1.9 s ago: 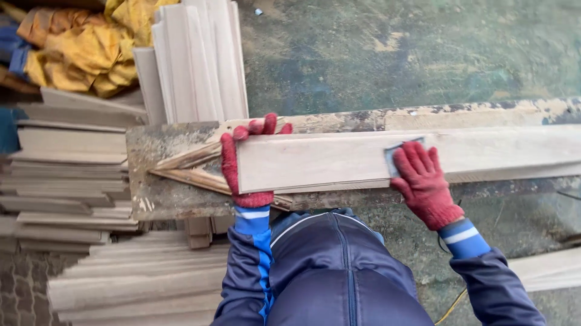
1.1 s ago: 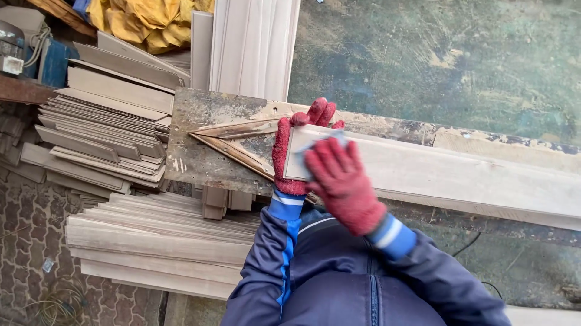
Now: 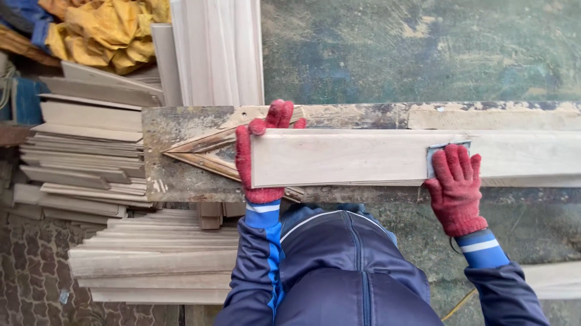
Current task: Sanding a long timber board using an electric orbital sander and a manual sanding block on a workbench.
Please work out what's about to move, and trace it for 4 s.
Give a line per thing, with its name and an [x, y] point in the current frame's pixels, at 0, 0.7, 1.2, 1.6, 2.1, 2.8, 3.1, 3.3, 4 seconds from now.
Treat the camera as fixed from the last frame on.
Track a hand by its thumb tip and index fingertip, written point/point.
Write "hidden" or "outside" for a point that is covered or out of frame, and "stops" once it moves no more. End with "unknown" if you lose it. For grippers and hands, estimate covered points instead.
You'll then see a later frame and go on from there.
long pale timber board: [436, 158] [428, 159] [427, 149] [443, 150] [438, 150] [444, 152] [454, 149] [472, 141] [450, 141]
grey-blue sanding block: [448, 160] [327, 149] [280, 142] [259, 139] [428, 143] [349, 141] [471, 144] [364, 140] [274, 146]
left hand: [238, 129]/[257, 137] [232, 138]/[254, 108] [226, 141]/[245, 112] [226, 139]/[246, 111] [226, 135]/[245, 109] [221, 138]/[248, 110] [230, 133]/[254, 105] [233, 134]/[255, 108] [202, 138]/[227, 130]
right hand: [420, 179]/[431, 152] [307, 178]/[308, 145] [265, 165]/[268, 135] [241, 165]/[241, 132] [407, 152]/[417, 131] [335, 161]/[340, 133] [441, 153]/[455, 131] [347, 165]/[354, 136] [261, 184]/[256, 151]

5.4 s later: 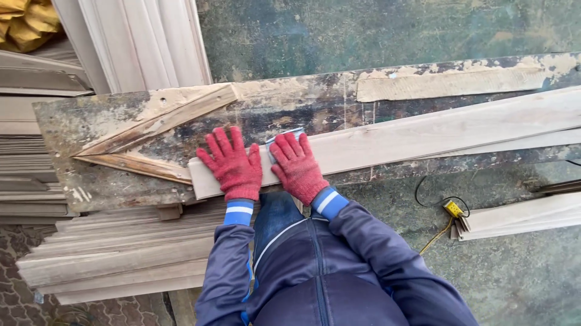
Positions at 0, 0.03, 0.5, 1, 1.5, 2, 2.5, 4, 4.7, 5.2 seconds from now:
grey-blue sanding block: [286, 145] [288, 144] [378, 131] [415, 132] [383, 142] [300, 152] [359, 128] [465, 104] [423, 132] [395, 127]
left hand: [256, 145]/[233, 127] [256, 145]/[232, 127] [257, 145]/[233, 128] [255, 141]/[234, 124] [256, 140]/[236, 122] [257, 140]/[238, 123] [260, 141]/[239, 123] [354, 117]/[331, 102] stops
right hand: [274, 166]/[273, 143] [277, 165]/[277, 142] [356, 141]/[360, 123] [392, 148]/[393, 125] [362, 162]/[360, 142] [296, 176]/[287, 156] [343, 142]/[345, 121] [449, 120]/[446, 101] [411, 153]/[404, 135] [393, 153]/[385, 135]

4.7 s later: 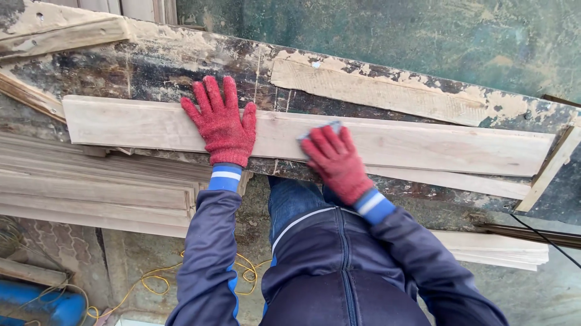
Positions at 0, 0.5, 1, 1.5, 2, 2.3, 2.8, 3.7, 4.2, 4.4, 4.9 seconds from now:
grey-blue sanding block: [322, 142] [293, 127] [399, 140] [464, 143] [427, 124] [544, 137] [551, 140] [485, 130] [436, 141] [473, 146] [416, 137]
left hand: [253, 102]/[228, 77] [251, 104]/[225, 76] [250, 102]/[223, 76] [254, 102]/[229, 76] [379, 112]/[365, 104] [374, 116]/[363, 106] [372, 113]/[363, 99] [370, 113]/[360, 88] [373, 113]/[362, 87] [375, 115]/[364, 88] [373, 114]/[365, 84]
right hand: [303, 161]/[301, 139] [283, 155]/[279, 134] [374, 157]/[378, 137] [435, 151]/[444, 132] [405, 134]/[415, 112] [509, 135]/[522, 119] [526, 134]/[536, 121] [468, 134]/[475, 118] [424, 163]/[422, 143] [451, 164]/[450, 145] [406, 161]/[407, 144]

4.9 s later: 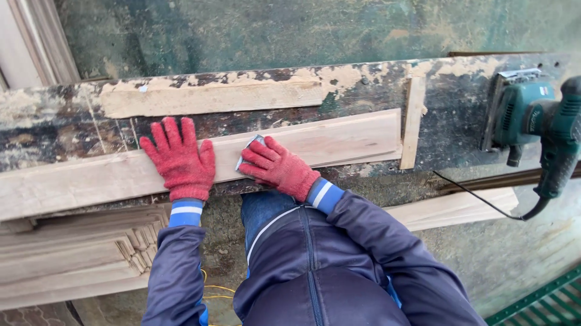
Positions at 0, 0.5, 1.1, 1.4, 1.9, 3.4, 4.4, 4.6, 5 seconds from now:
grey-blue sanding block: [255, 156] [358, 140] [378, 137] [287, 126] [365, 129] [410, 121] [408, 120] [411, 121] [403, 124]
left hand: [209, 144]/[187, 120] [205, 142]/[184, 119] [204, 137]/[188, 110] [205, 139]/[184, 116] [206, 142]/[182, 119] [206, 132]/[183, 111] [246, 126]/[234, 98] [262, 129]/[251, 103] [264, 130]/[251, 106]
right hand: [254, 180]/[244, 165] [338, 162]/[336, 142] [355, 152]/[357, 136] [267, 149]/[267, 127] [340, 123]/[350, 118] [406, 118]/[420, 107] [390, 143]/[416, 107] [396, 138]/[415, 120] [392, 127]/[401, 125]

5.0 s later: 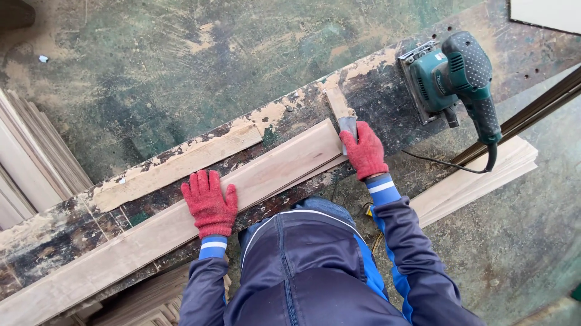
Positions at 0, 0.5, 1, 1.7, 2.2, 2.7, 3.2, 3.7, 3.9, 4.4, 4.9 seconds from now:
grey-blue sanding block: [349, 129] [322, 122] [327, 131] [348, 151] [308, 143] [309, 142] [266, 158] [283, 164] [249, 185] [257, 188] [132, 258]
left hand: [234, 186]/[215, 171] [233, 187]/[214, 171] [232, 185]/[214, 170] [235, 185]/[215, 171] [236, 186]/[216, 173] [237, 186]/[215, 173] [236, 184]/[214, 172] [232, 188]/[213, 175] [224, 193]/[203, 182] [92, 269]/[66, 273] [94, 269]/[67, 271]
right hand: [339, 136]/[349, 131] [322, 122]/[329, 131] [324, 130]/[335, 141] [349, 152]/[350, 148] [293, 147]/[300, 140] [297, 138]/[305, 139] [260, 166]/[265, 165] [274, 168]/[275, 165] [245, 193]/[242, 188] [254, 201]/[248, 188] [136, 270]/[120, 260]

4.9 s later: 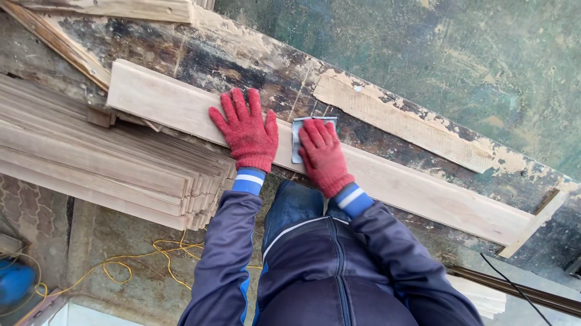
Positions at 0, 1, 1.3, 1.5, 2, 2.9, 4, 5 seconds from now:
long pale timber board: [309, 152] [309, 152] [309, 152] [309, 152] [309, 152] [309, 152] [394, 133] [311, 194]
grey-blue sanding block: [311, 138] [463, 180] [511, 189] [449, 183] [473, 199] [477, 199] hidden hidden
left hand: [272, 112]/[252, 90] [271, 106]/[250, 86] [326, 125]/[325, 107] [412, 160]/[405, 134] [418, 160]/[412, 136] [416, 161]/[408, 136] [418, 166]/[400, 169] [301, 242]/[292, 235]
right hand: [301, 148]/[301, 129] [450, 184]/[461, 166] [491, 193]/[502, 178] [437, 193]/[444, 176] [456, 213]/[462, 198] [465, 215]/[468, 200] [547, 221]/[561, 212] unknown

